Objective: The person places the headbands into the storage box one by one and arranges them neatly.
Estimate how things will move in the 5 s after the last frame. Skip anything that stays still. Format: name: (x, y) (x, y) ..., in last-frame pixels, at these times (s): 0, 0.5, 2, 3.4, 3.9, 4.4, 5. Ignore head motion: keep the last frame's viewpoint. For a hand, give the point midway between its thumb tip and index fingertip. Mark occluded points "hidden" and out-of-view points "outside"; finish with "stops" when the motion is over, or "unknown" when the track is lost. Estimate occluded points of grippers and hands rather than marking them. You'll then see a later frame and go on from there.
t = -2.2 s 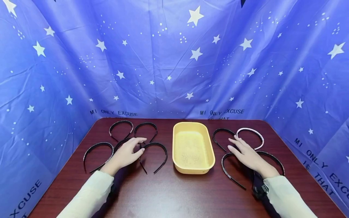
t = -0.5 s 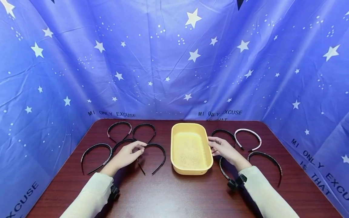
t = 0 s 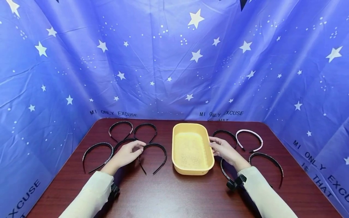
black toothed headband: (153, 157) (153, 158) (154, 160) (152, 156) (151, 149) (155, 143) (163, 140)
left hand: (145, 148) (145, 148) (149, 148) (147, 142) (145, 137) (147, 133) (155, 130)

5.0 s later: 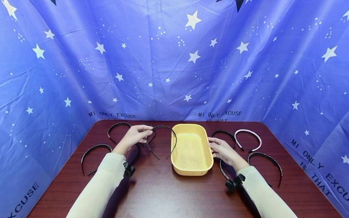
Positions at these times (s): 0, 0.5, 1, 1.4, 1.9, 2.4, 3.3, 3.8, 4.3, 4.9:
black toothed headband: (162, 141) (172, 140) (181, 138) (183, 139) (188, 140) (191, 140) (191, 141) (190, 141) (190, 141) (188, 145)
left hand: (154, 131) (165, 128) (173, 128) (176, 129) (181, 130) (183, 130) stops

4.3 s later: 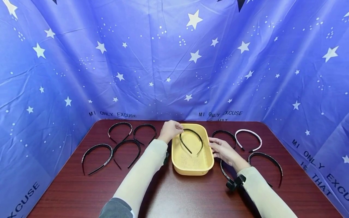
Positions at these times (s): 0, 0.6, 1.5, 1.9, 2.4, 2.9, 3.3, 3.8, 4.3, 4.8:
left hand: (186, 130) (186, 130) (182, 127) (177, 127) (169, 126) (160, 127) (150, 129) (139, 131) (129, 135) (123, 140)

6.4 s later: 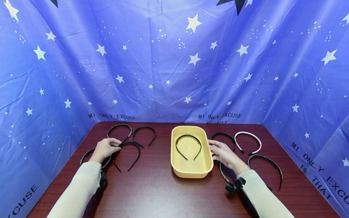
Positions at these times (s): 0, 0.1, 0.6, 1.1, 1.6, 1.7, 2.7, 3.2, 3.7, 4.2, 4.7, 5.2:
black toothed headband: (126, 156) (126, 156) (127, 155) (128, 154) (128, 154) (128, 153) (134, 148) (141, 144) (148, 140) (159, 139) (168, 138) (175, 138)
left hand: (122, 147) (122, 146) (123, 143) (124, 142) (124, 141) (123, 141) (128, 137) (134, 134) (142, 129) (152, 129) (160, 128) (168, 128)

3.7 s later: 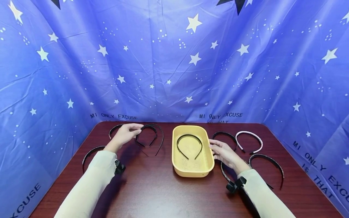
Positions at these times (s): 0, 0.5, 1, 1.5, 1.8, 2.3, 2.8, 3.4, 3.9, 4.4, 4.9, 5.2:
black toothed headband: (149, 139) (160, 138) (169, 137) (176, 137) (180, 138) (185, 139) (188, 140) (190, 142) stops
left hand: (143, 129) (153, 129) (161, 128) (169, 127) (173, 127) (178, 128) (182, 129) (185, 130) stops

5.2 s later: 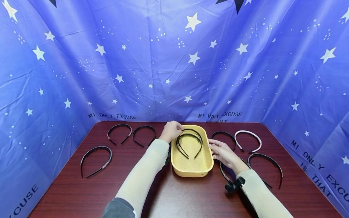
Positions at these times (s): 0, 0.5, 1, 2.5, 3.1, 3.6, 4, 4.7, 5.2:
left hand: (184, 130) (185, 131) (185, 131) (177, 126) (168, 126) (156, 127) (145, 128) (120, 131) (103, 137)

